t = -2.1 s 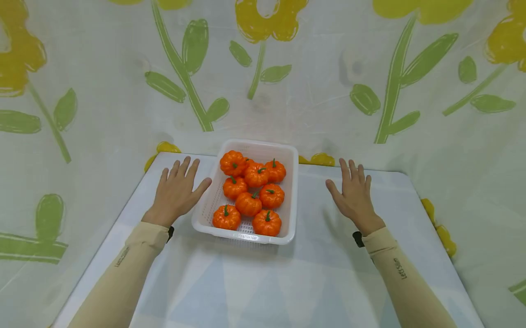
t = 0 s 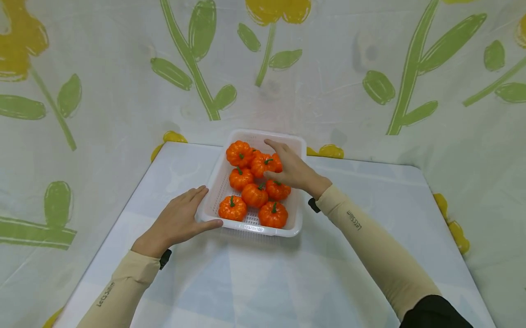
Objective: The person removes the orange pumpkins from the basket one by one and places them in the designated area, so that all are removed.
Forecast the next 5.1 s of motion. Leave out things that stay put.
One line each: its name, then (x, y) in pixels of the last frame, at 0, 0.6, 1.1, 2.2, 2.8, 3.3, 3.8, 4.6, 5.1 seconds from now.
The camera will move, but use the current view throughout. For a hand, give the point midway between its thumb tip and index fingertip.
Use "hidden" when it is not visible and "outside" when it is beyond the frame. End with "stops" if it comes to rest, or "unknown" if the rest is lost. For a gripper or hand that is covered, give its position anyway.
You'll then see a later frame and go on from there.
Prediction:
small orange pumpkin: (263, 166) (263, 166) (261, 166) (264, 164) (266, 159) (284, 149) (313, 144) (329, 162) (327, 170)
right hand: (262, 158) (257, 162) (257, 166) (260, 164) (262, 159) (280, 150) (310, 144) (326, 162) (324, 170)

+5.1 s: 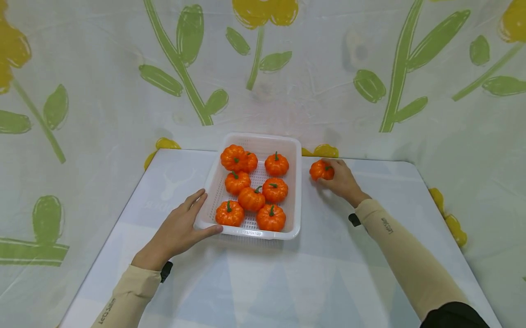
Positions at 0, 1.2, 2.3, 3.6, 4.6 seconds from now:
right hand: (319, 170) (316, 171) (323, 160) (279, 114) (245, 136)

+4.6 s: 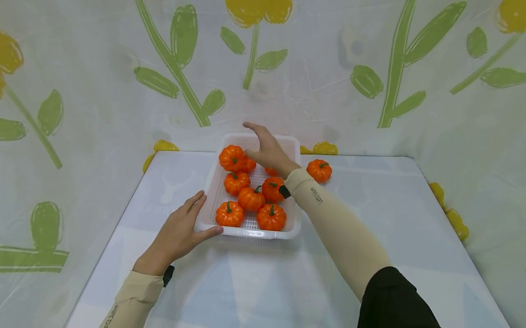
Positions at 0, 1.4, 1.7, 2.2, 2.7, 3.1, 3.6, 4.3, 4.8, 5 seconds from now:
small orange pumpkin: (232, 158) (231, 159) (231, 160) (232, 159) (237, 156) (243, 156) (246, 150) (263, 143) (278, 141) (287, 142)
right hand: (242, 136) (227, 160) (227, 161) (227, 160) (232, 157) (239, 155) (239, 150) (255, 143) (273, 140) (283, 142)

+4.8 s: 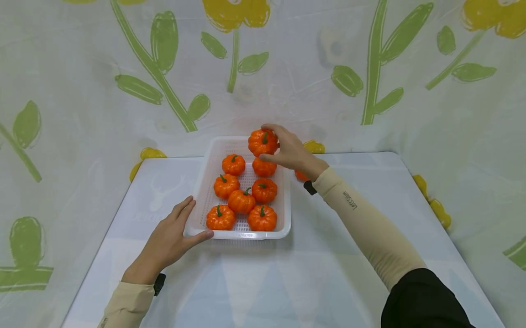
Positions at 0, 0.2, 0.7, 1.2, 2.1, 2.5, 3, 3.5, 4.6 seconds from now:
small orange pumpkin: (263, 142) (272, 143) (296, 142) (323, 144) (337, 157) (337, 161) (335, 167) stops
right hand: (259, 141) (268, 142) (293, 143) (320, 145) (334, 156) (335, 161) stops

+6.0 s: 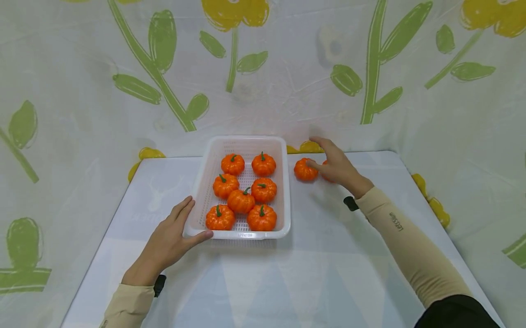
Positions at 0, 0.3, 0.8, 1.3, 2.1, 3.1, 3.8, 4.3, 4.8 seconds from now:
small orange pumpkin: (241, 201) (241, 201) (241, 201) (241, 201) (241, 201) (238, 201) (237, 197) (238, 188) (245, 181)
right hand: (307, 151) (290, 153) (262, 151) (237, 159) (230, 191) (234, 203) (233, 200) (231, 192) (237, 182)

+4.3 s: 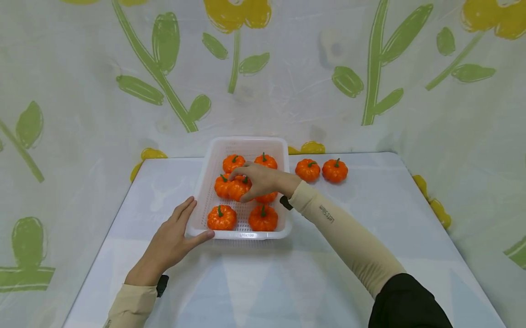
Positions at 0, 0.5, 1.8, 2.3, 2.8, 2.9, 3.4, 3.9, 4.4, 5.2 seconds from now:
small orange pumpkin: (240, 189) (247, 181) (318, 165) (326, 180) (323, 187) stops
right hand: (233, 193) (239, 182) (313, 165) (321, 181) (319, 189) (319, 189) (318, 191) (318, 191) (318, 190) (310, 176)

